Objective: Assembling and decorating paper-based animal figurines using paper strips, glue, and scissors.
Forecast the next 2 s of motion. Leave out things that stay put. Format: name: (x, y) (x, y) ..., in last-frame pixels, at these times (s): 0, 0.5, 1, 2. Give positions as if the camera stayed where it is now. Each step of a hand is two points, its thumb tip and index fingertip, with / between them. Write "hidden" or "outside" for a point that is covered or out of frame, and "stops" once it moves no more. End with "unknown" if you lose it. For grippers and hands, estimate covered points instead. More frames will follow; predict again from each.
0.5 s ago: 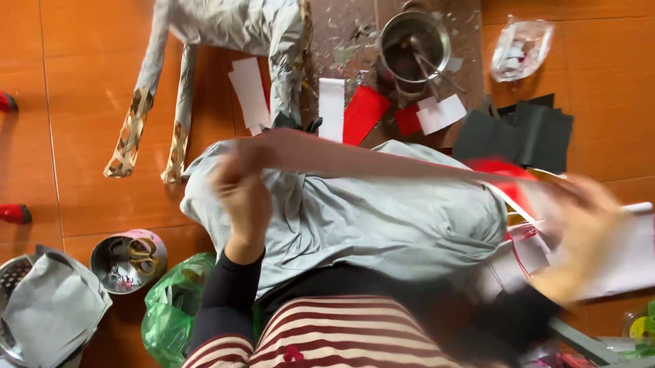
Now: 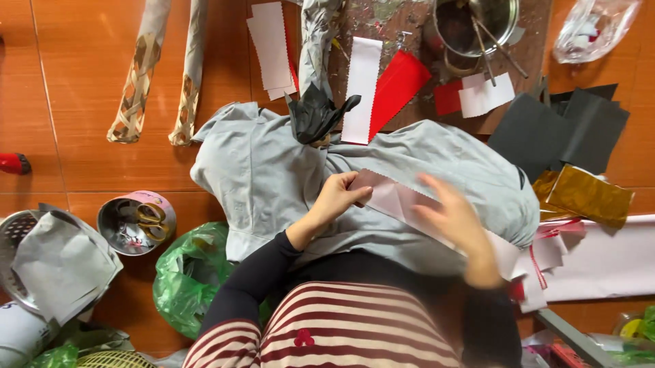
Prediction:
long white-backed red paper strip: (435, 218) (421, 223) stops
long white-backed red paper strip: hidden (441, 152) (466, 135) (442, 115)
left hand: (369, 189)/(370, 189) (352, 202)/(355, 182) (319, 188)/(321, 174) (309, 114)/(315, 117)
right hand: (424, 206)/(427, 178) (442, 116)/(441, 107) (434, 41)/(441, 36) (313, 123)/(314, 116)

